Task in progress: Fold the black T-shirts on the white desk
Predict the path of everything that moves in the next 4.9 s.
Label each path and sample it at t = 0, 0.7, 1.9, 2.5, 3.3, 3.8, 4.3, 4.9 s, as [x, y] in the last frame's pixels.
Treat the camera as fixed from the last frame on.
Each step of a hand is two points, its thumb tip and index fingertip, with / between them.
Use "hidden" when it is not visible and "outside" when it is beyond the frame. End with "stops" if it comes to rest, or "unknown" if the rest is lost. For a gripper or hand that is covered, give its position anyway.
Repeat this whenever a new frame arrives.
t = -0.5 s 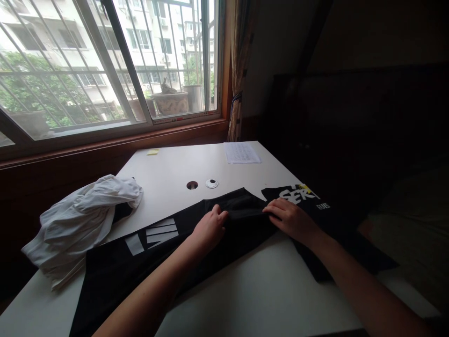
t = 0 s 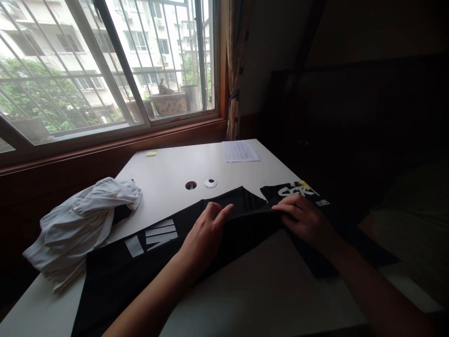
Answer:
black T-shirt with gray Nike logo: [179, 253] [178, 256] [184, 259] [186, 267] [189, 265] [184, 255] [181, 254] [182, 251]
left hand: [217, 226]/[232, 206] [230, 239]/[236, 232] [212, 256]/[225, 233] [146, 289]/[157, 288] unknown
right hand: [283, 214]/[273, 209] [312, 222]/[305, 212] [318, 222]/[317, 216] [315, 208]/[317, 205] [300, 192]/[303, 187] [254, 180]/[253, 176] [253, 190]/[250, 189] [261, 195]/[259, 196]

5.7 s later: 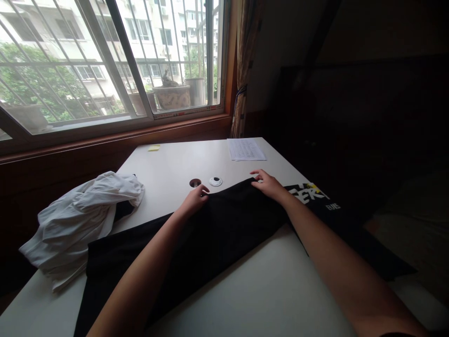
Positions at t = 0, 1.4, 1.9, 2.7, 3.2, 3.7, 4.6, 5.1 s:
black T-shirt with gray Nike logo: [189, 247] [190, 246] [189, 248] [187, 247] [185, 247] [187, 250] [189, 266] [182, 271]
left hand: [208, 197]/[210, 193] [215, 198]/[215, 199] [211, 204]/[213, 203] [226, 204]/[229, 195] [228, 210]/[229, 196] [213, 242]/[220, 223] [102, 264]/[98, 241] [97, 260]/[102, 243]
right hand: [252, 183]/[251, 175] [262, 185]/[260, 179] [260, 195]/[257, 194] [247, 196]/[242, 187] [281, 209]/[275, 197] [282, 213]/[284, 210] [299, 239]/[304, 239] [206, 217]/[199, 206]

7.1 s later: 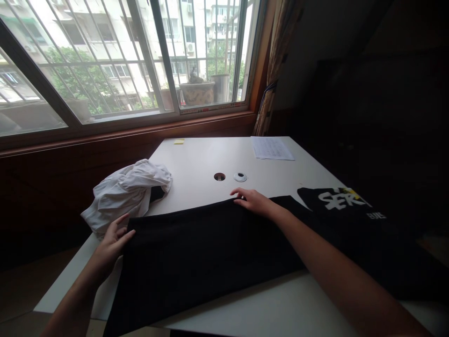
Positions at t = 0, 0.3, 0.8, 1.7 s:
left hand: [138, 229]/[129, 214] [134, 228]/[129, 219] [119, 287]/[116, 255] [114, 315]/[113, 277]

